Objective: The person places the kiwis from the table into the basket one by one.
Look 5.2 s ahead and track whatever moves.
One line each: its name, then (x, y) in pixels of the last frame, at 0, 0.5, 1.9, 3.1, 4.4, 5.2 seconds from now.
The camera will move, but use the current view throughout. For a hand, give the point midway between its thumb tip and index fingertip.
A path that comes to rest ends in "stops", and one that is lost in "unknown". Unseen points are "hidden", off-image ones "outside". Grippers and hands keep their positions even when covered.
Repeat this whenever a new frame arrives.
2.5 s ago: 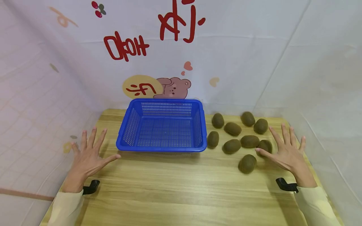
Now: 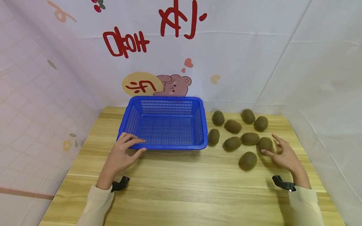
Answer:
brown kiwi: (265, 146) (265, 145) (267, 141) (241, 128) (201, 121) (171, 117)
right hand: (269, 142) (267, 144) (270, 141) (242, 128) (202, 122) (208, 121)

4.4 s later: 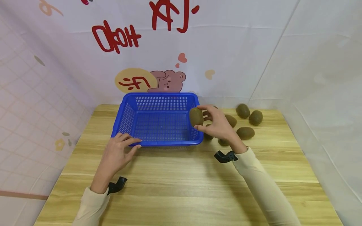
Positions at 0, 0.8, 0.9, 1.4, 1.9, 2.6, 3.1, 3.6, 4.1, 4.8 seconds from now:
brown kiwi: (196, 117) (165, 114) stops
brown kiwi: (243, 155) (243, 155) (243, 155) (243, 155) (243, 155) (243, 155) (242, 155) (239, 154) (236, 147) (224, 138)
right hand: (197, 118) (203, 117) (206, 117) (218, 121) (223, 130) (234, 146) (240, 155) (238, 152) (234, 146) (223, 137)

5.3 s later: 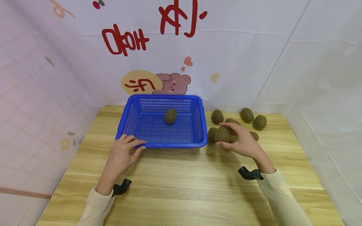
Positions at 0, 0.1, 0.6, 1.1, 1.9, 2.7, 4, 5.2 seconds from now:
brown kiwi: (222, 136) (220, 134) (213, 128) (202, 123) (174, 126) stops
right hand: (219, 135) (218, 134) (209, 127) (199, 122) (191, 124) (210, 121) (245, 128) (247, 136)

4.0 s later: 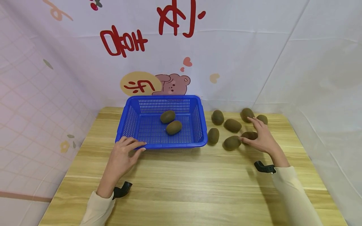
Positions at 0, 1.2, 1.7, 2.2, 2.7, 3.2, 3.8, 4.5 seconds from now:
brown kiwi: (249, 137) (249, 137) (248, 133) (242, 129) (233, 126) (227, 122) (214, 120) (196, 120)
right hand: (246, 128) (248, 136) (246, 133) (240, 129) (232, 125) (225, 122) (210, 119) (192, 121)

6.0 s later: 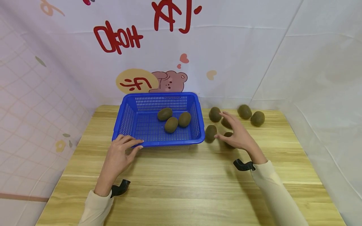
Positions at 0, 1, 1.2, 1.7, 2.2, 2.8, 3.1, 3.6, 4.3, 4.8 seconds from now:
brown kiwi: (229, 140) (229, 141) (229, 141) (230, 138) (229, 132) (222, 123) (219, 120) (210, 116) (195, 115) (169, 134)
right hand: (218, 125) (229, 140) (229, 140) (229, 137) (228, 131) (220, 123) (216, 120) (208, 115) (192, 116) (190, 117)

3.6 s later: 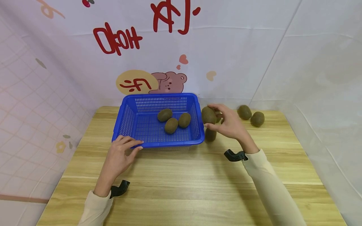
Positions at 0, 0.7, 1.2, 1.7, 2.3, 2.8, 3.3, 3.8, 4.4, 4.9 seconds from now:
brown kiwi: (209, 116) (193, 116) (165, 138) stops
brown kiwi: (210, 135) (210, 135) (210, 135) (210, 135) (210, 135) (210, 135) (210, 133) (211, 133) (213, 128) (214, 123)
right hand: (207, 116) (191, 116) (189, 117) (197, 118) (207, 123) (210, 128) (210, 133) (211, 133) (213, 128) (214, 124)

